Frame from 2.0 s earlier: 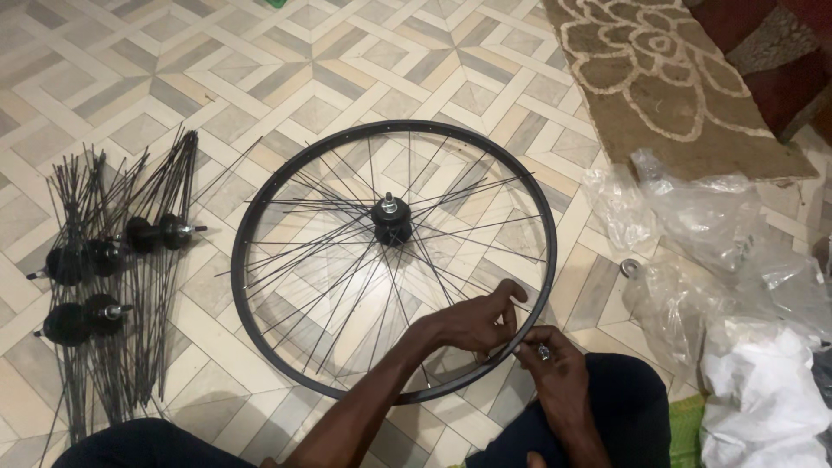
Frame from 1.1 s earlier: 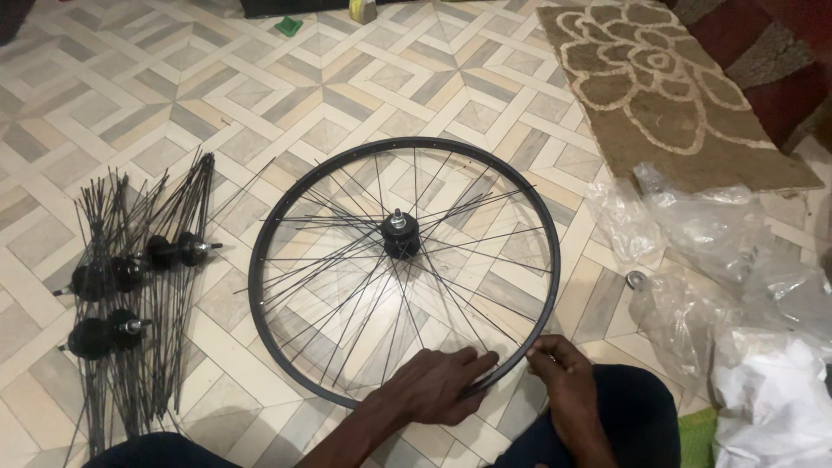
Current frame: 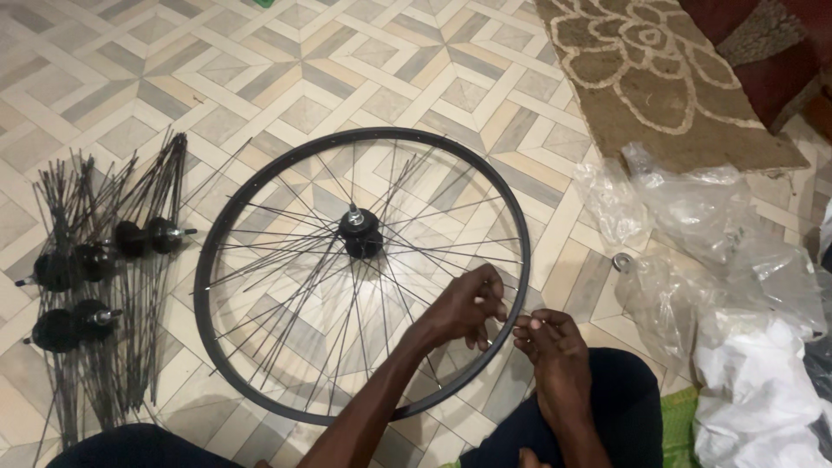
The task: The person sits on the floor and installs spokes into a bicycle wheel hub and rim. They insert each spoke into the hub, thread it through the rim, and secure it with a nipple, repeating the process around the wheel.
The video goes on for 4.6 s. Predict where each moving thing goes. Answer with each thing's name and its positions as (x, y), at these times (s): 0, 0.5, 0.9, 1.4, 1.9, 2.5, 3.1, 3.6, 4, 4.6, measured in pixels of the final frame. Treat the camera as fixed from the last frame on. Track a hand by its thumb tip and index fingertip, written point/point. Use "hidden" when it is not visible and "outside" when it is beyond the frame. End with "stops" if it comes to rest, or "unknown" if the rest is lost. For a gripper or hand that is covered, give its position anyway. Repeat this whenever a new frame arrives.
black bicycle wheel with hub and spokes: (363, 272) (369, 273) (376, 274) (381, 274) (382, 273) (365, 273) (366, 272) (370, 273) stops
right hand: (533, 322)/(532, 316) (524, 325)/(528, 319) (524, 333)/(527, 325) (526, 330)/(525, 325) (524, 331)/(522, 324) (514, 332)/(516, 323) (513, 334)/(514, 326) (515, 330)/(517, 323) stops

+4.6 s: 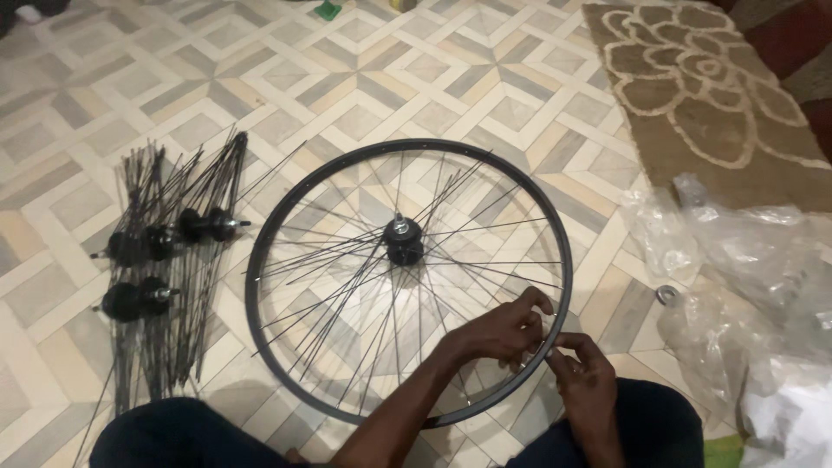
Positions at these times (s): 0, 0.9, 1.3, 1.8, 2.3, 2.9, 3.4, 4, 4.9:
black bicycle wheel with hub and spokes: (408, 278) (414, 280) (415, 280) (418, 280) (422, 281) (424, 283) (432, 265) stops
left hand: (538, 333)/(545, 312) (404, 293)/(392, 264) (372, 272)/(360, 266) (376, 253)/(371, 254) (322, 254)/(328, 208) (379, 245)/(388, 232) (416, 272)/(407, 248) (425, 256)/(442, 256) (481, 317)/(447, 288)

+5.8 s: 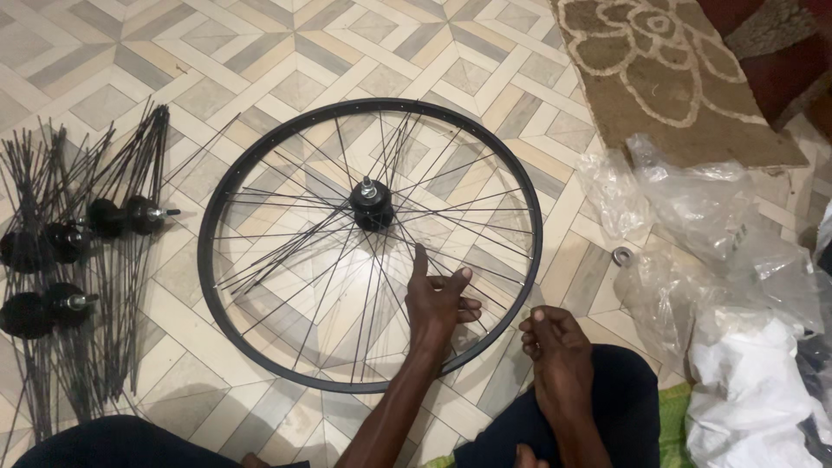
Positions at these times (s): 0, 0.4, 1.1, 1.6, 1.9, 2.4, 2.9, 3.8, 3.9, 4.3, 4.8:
left hand: (468, 272)/(416, 250) (468, 271)/(418, 251) (467, 271)/(416, 249) (467, 274)/(415, 250) (467, 274)/(415, 250) (467, 273)/(415, 249) (467, 272)/(416, 249) (465, 273)/(416, 250) (464, 274)/(415, 249) (466, 273)/(420, 245) (497, 309)/(493, 311)
right hand: (536, 313)/(530, 313) (527, 324)/(521, 317) (511, 324)/(516, 319) (512, 324)/(517, 319) (511, 323)/(517, 317) (511, 321)/(519, 318) (510, 322)/(518, 318) (510, 323)/(515, 318) (506, 323)/(508, 317) stops

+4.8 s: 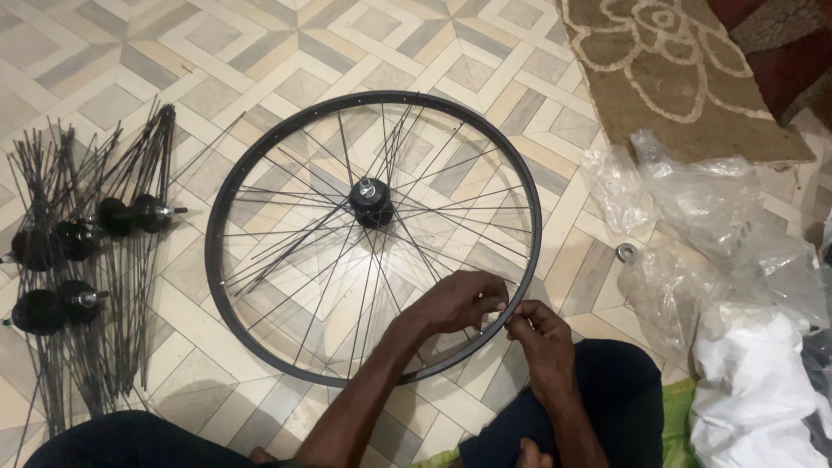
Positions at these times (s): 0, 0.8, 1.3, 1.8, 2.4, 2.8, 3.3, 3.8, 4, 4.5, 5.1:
left hand: (501, 305)/(498, 307) (497, 305)/(495, 310) (497, 303)/(493, 309) (496, 304)/(494, 309) (502, 293)/(506, 281) (499, 298)/(503, 285) (502, 295)/(507, 278) (500, 297)/(508, 280) (497, 299)/(505, 277) (498, 307)/(506, 271) (493, 304)/(503, 278)

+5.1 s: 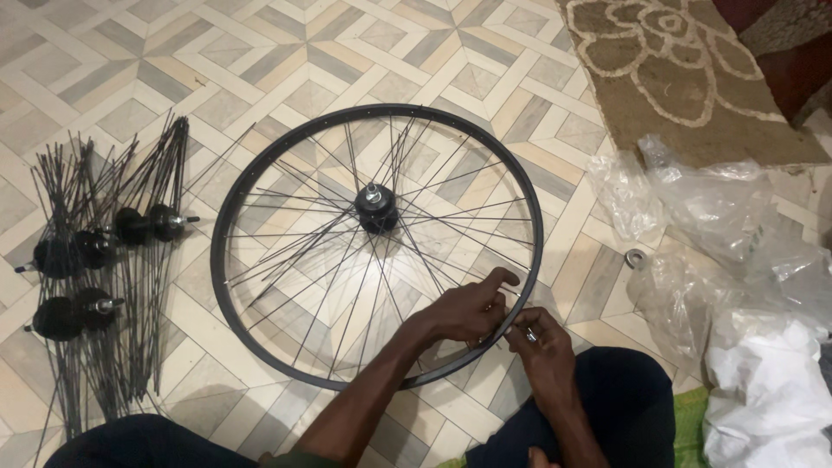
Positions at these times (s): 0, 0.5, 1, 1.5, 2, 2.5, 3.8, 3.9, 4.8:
left hand: (500, 310)/(510, 284) (471, 361)/(469, 323) (485, 316)/(490, 320) (490, 323)/(486, 330) (487, 321)/(485, 326) (486, 321)/(484, 327) (497, 316)/(500, 305) stops
right hand: (507, 331)/(511, 325) (525, 322)/(520, 307) (537, 323)/(527, 309) (518, 334)/(517, 322) (496, 338)/(500, 335) stops

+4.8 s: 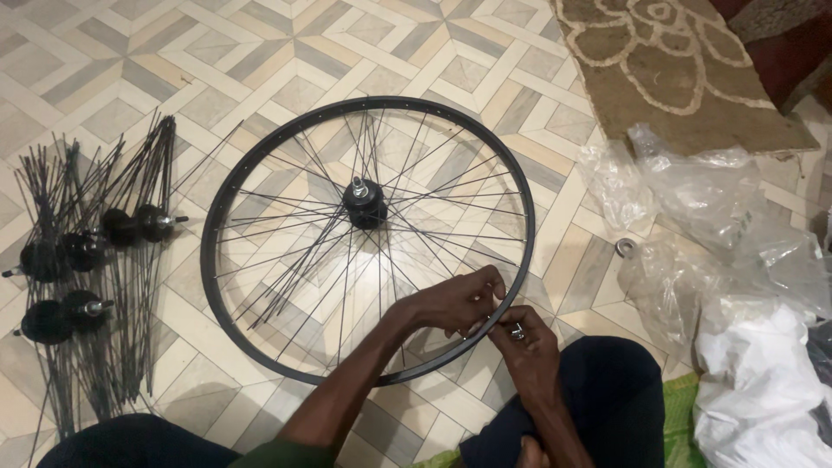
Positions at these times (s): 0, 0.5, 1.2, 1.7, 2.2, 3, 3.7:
black bicycle wheel with hub and spokes: (368, 238) (367, 237) (367, 237) (366, 236) (367, 237) (385, 239) (386, 242)
left hand: (489, 306)/(495, 296) (487, 309)/(496, 297) (485, 307)/(495, 296) (481, 313)/(492, 299) (488, 309)/(493, 299) (353, 219)/(350, 197) (367, 229)/(367, 216)
right hand: (490, 328)/(497, 324) (489, 328)/(496, 325) (489, 328)/(494, 325) (489, 326)/(494, 325) (489, 329)/(495, 326) (496, 323)/(506, 326) (522, 267)/(531, 264)

